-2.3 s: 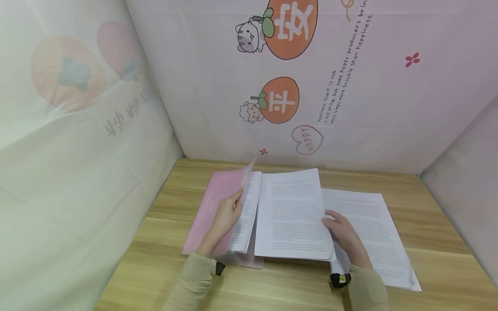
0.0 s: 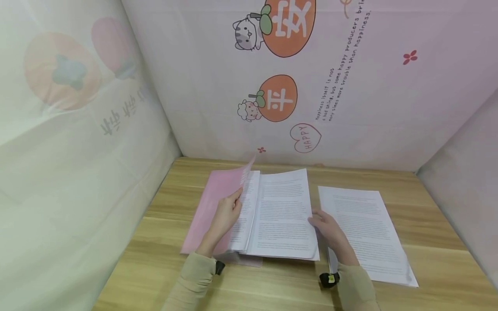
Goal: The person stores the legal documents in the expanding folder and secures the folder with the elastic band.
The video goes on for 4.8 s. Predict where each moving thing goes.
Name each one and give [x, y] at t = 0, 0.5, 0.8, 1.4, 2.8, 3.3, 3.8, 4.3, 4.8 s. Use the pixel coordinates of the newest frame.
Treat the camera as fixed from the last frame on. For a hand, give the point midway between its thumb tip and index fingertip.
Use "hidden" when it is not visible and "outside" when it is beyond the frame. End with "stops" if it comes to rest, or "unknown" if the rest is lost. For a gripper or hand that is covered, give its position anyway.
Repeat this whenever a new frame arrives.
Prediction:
stack of printed documents: [281, 214] [280, 215] [281, 213] [278, 214] [269, 213] [269, 213] [265, 212] stops
right hand: [314, 216] [313, 216] [314, 214] [312, 217] [304, 217] [303, 216] [298, 216] [289, 215] [287, 215]

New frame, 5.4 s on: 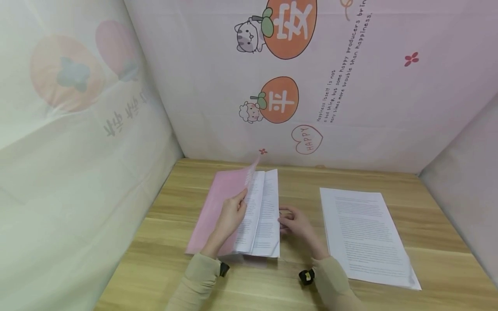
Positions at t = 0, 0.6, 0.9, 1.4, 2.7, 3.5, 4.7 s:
right hand: [283, 214] [276, 216] [270, 217] [267, 218] [282, 221] [318, 221] [366, 233]

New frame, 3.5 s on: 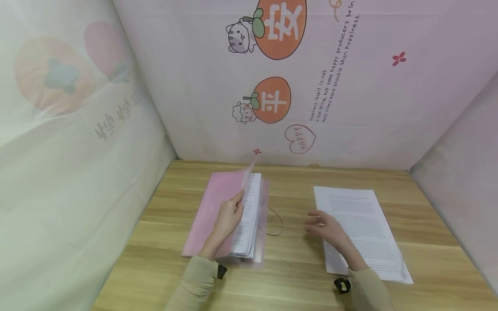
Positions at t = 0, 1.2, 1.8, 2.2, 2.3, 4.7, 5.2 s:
right hand: [312, 220] [359, 230] [376, 231] [384, 235] [386, 236] [389, 240] unknown

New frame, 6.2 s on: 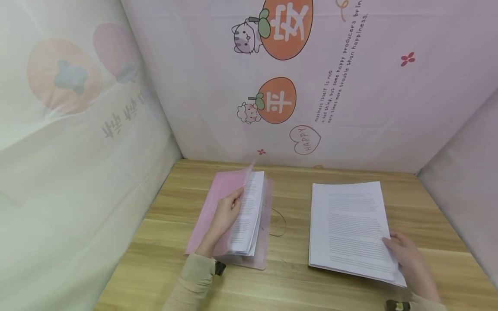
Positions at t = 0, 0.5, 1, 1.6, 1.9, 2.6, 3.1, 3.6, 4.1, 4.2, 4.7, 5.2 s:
stack of printed documents: [351, 229] [338, 227] [325, 222] [313, 216] [307, 216] [300, 218] [297, 216] [296, 216] [287, 217] [286, 217] [282, 218] [281, 219]
right hand: [391, 234] [376, 231] [362, 228] [348, 225] [342, 224] [334, 224] [331, 223] [331, 222] [322, 222] [321, 222] [315, 222] [314, 224]

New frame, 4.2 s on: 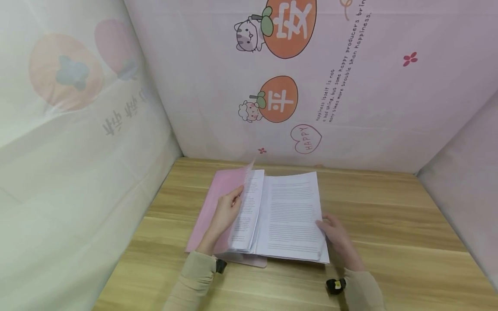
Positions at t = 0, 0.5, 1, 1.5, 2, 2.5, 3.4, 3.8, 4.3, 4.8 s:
stack of printed documents: [287, 216] [282, 217] [282, 218] [282, 217] [281, 213] [274, 217] [270, 215] stops
right hand: [322, 221] [316, 221] [314, 223] [315, 222] [313, 217] [307, 219] [301, 216] [302, 215] [300, 217] [299, 222]

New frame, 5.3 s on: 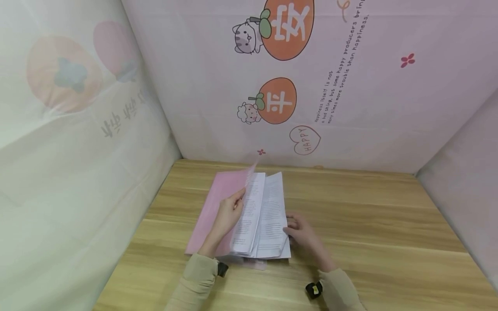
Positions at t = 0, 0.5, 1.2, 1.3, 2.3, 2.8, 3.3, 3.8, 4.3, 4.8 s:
left hand: [248, 195] [248, 195] [248, 194] [248, 195] [249, 194] [250, 193] [251, 194] [253, 195] [261, 201] [271, 213]
right hand: [289, 222] [286, 224] [284, 221] [285, 221] [273, 227] [271, 232] [268, 234] [268, 234] [279, 235] [289, 228]

